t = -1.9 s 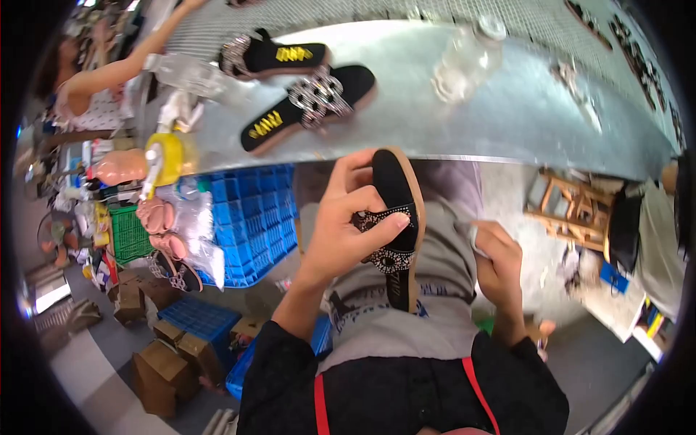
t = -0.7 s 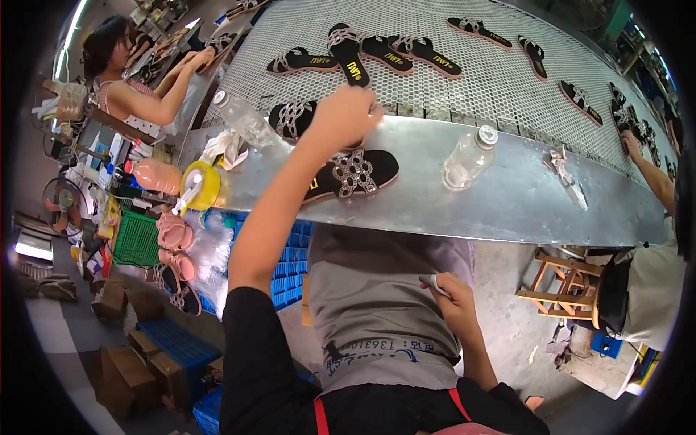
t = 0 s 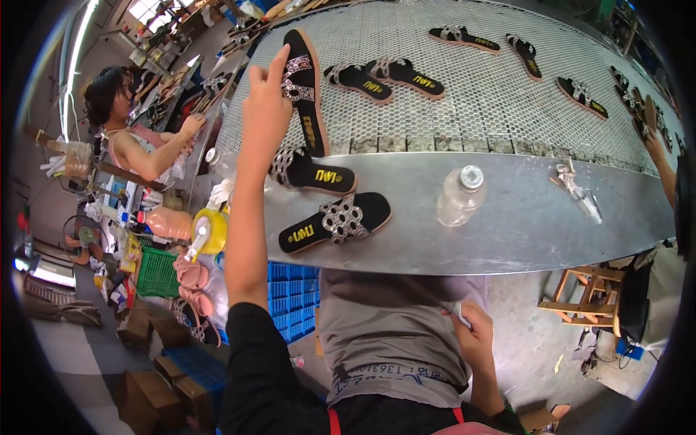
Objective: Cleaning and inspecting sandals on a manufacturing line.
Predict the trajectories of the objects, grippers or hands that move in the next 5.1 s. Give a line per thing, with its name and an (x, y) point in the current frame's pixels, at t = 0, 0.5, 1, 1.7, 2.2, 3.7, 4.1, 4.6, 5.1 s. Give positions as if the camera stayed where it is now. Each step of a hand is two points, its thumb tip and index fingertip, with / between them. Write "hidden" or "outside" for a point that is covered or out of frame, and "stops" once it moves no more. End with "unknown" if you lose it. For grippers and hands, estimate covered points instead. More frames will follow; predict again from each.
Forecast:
black rhinestone sandal: (304, 94) (378, 316) (380, 319) (383, 316) (384, 312) (389, 314) (385, 314) (323, 165) (340, 36)
small grey cloth: (461, 313) (418, 304) (417, 315) (426, 306) (418, 297) (424, 291) (436, 297) stops
left hand: (277, 98)/(285, 51) (363, 331)/(373, 292) (380, 319)/(373, 301) (387, 311)/(377, 306) (390, 309)/(379, 306) (395, 314)/(377, 311) (390, 321)/(385, 309) (330, 133)/(305, 118) (378, 224)/(373, 185)
right hand: (455, 317)/(448, 311) (409, 312)/(397, 298) (410, 324)/(400, 308) (409, 319)/(411, 298) (398, 315)/(410, 283) (407, 311)/(424, 277) (437, 300)/(434, 285) (437, 285)/(434, 283) (442, 284)/(438, 284)

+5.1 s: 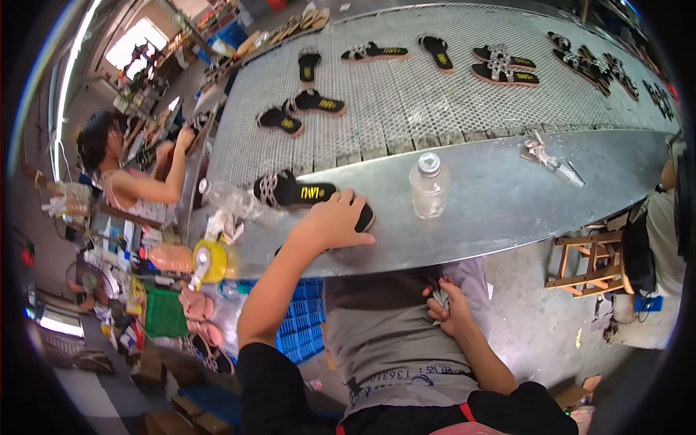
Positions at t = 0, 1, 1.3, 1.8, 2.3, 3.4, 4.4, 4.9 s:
black rhinestone sandal: (332, 226) (372, 345) (388, 338) (391, 339) (383, 338) (381, 329) stops
small grey cloth: (439, 299) (447, 301) (432, 307) (415, 366) (420, 368) (427, 368) (428, 364) (432, 356)
left hand: (369, 235)/(359, 199) (353, 319)/(376, 291) (381, 304)/(381, 287) (380, 303)/(394, 290) (379, 310)/(375, 295) (388, 308)/(372, 293) (391, 304)/(375, 292) (389, 301)/(374, 289)
right hand: (442, 283)/(437, 283) (448, 290)/(442, 289) (434, 316)/(422, 307) (433, 371)/(411, 366) (436, 373)/(417, 366) (428, 376)/(421, 363) (435, 370)/(421, 360) (426, 365)/(424, 353)

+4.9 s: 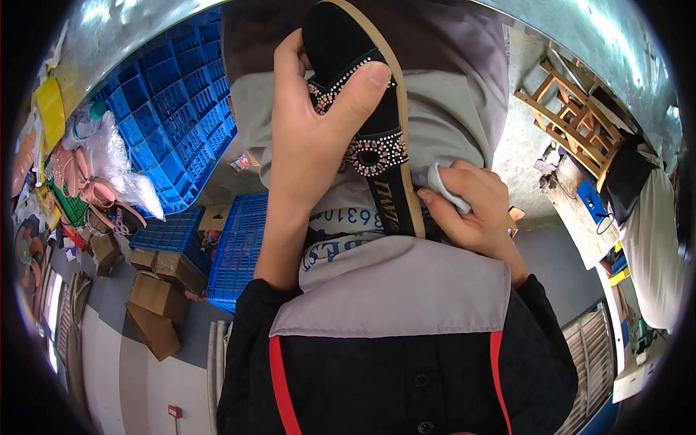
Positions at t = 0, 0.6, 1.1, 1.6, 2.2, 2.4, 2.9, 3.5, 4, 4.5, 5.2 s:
small grey cloth: (438, 183) (434, 200) (431, 197) (430, 186) (431, 184) (431, 194) (429, 195) (430, 194) (429, 195) (404, 174) (417, 219)
left hand: (385, 63)/(332, 29) (389, 62)/(342, 34) (384, 56)/(341, 39) (382, 55)/(343, 39) (386, 60)/(342, 38) (384, 63)/(341, 40) (382, 63)/(343, 42) (391, 67)/(344, 39) (385, 68)/(345, 43) (352, 70)/(335, 46) (333, 70)/(343, 40)
right hand: (424, 195)/(426, 177) (432, 210)/(427, 193) (434, 202)/(424, 188) (434, 193)/(423, 178) (435, 194)/(424, 179) (437, 203)/(425, 190) (435, 204)/(423, 191) (437, 199)/(420, 187) (438, 203)/(421, 191) (428, 196)/(407, 177) (440, 212)/(414, 218)

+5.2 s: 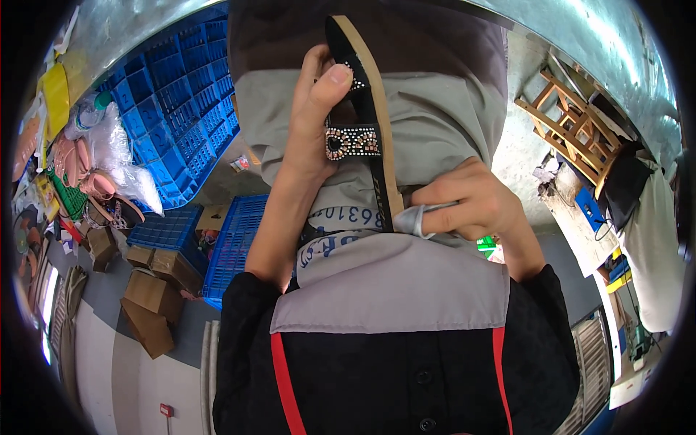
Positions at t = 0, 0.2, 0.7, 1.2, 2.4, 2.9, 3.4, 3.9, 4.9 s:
black rhinestone sandal: (363, 128) (372, 127) (373, 126) (377, 125) (366, 121) (360, 119) (381, 123) stops
small grey cloth: (416, 220) (410, 169) (404, 158) (407, 155) (410, 220) (473, 155) (503, 151) (559, 110) (629, 115)
left hand: (338, 68)/(348, 42) (350, 65)/(356, 39) (351, 62)/(359, 44) (365, 63)/(372, 49) (343, 58)/(355, 40) (329, 62)/(324, 40) (369, 76)/(374, 29) (290, 28)/(293, 15) unknown
right hand: (440, 213)/(414, 218) (430, 179)/(402, 180) (425, 170)/(399, 168) (429, 171)/(408, 172) (434, 217)/(410, 225) (461, 179)/(444, 159) (496, 178)/(502, 161) (558, 134)/(550, 109) (623, 129)/(628, 91)

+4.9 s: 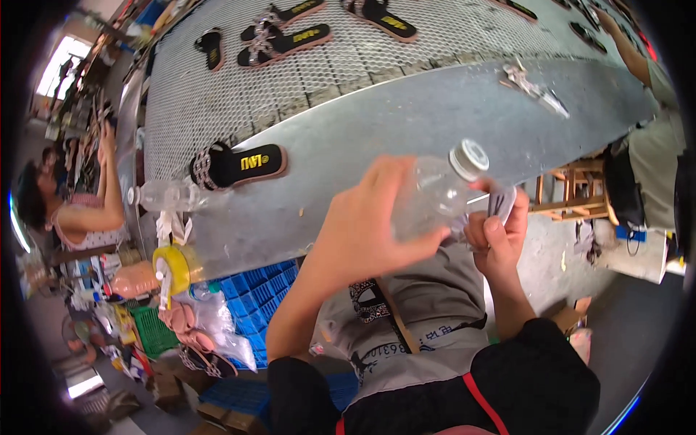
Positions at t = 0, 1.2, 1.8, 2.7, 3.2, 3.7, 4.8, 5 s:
small grey cloth: (498, 203) (469, 206) (484, 99) (396, 278) (386, 271) (425, 317) (408, 318) (423, 329)
clear plastic bottle with white cap: (435, 192) (492, 166) (442, 115) (452, 106) (452, 106) (452, 106) hidden hidden
left hand: (437, 226)/(413, 159) (313, 285)/(320, 277) (358, 280)/(350, 258) (382, 280)/(364, 290) (376, 283)/(368, 290) (376, 282)/(378, 283) (364, 271)/(373, 274) (368, 268)/(372, 282)
right hand: (492, 221)/(494, 186) (499, 149)/(494, 147) (447, 108)/(475, 73) (410, 286)/(390, 278) (413, 283)/(391, 275) (440, 317)/(424, 315) (427, 309)/(408, 314) (439, 321)/(422, 328)

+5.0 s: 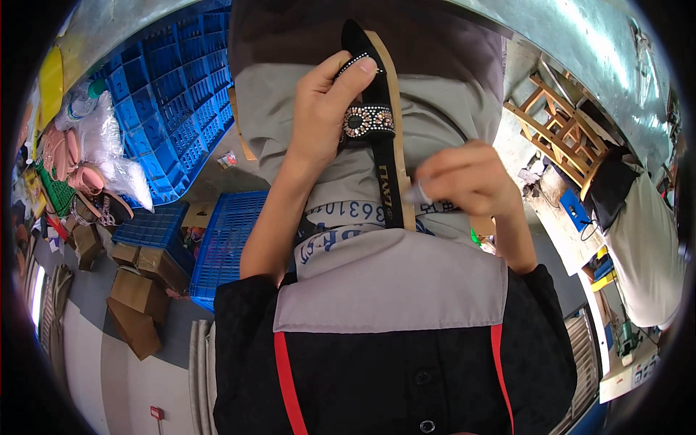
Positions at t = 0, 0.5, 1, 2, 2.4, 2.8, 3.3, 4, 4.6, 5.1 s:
small grey cloth: (416, 194) (422, 169) (422, 188) (419, 175) (422, 185) (423, 191) (416, 172) (409, 196) (413, 166) (410, 156)
left hand: (369, 63)/(361, 87) (386, 69)/(357, 97) (396, 72)/(362, 97) (393, 75)/(370, 97) (390, 78)/(365, 100) (388, 79)/(365, 100) (386, 76)/(363, 100) (380, 75)/(364, 98) stops
right hand: (440, 189)/(418, 193) (440, 182)/(427, 176) (441, 192)/(428, 186) (440, 182)/(427, 175) (441, 188)/(428, 182) (439, 192)/(427, 188) (433, 182)/(422, 175) (432, 198)/(413, 194) (429, 174)/(418, 165) (432, 170)/(420, 162)

